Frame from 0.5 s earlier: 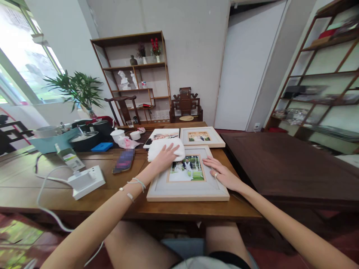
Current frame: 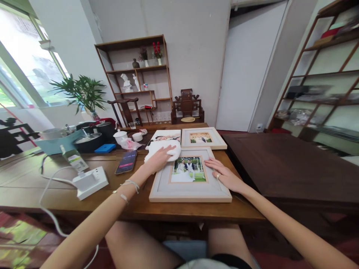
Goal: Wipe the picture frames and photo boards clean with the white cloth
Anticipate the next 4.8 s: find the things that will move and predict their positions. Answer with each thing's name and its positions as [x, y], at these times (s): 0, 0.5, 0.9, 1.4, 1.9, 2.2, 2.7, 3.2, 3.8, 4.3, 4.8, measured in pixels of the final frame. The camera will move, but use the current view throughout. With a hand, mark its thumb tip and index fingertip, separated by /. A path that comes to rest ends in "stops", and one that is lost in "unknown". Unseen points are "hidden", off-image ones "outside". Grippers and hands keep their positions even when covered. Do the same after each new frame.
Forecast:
white cloth: [163, 150] [167, 178] [167, 147] [167, 178] [167, 147] [169, 161] [167, 177] [173, 149] [181, 176] [184, 152] [198, 186]
left hand: [164, 156]/[172, 156] [167, 194]/[180, 194] [170, 156]/[178, 153] [171, 194]/[181, 193] [171, 157]/[178, 155] [176, 172]/[181, 170] [175, 190]/[183, 185] [179, 158]/[185, 155] [189, 189]/[196, 186] [192, 163]/[198, 158] [207, 202]/[212, 204]

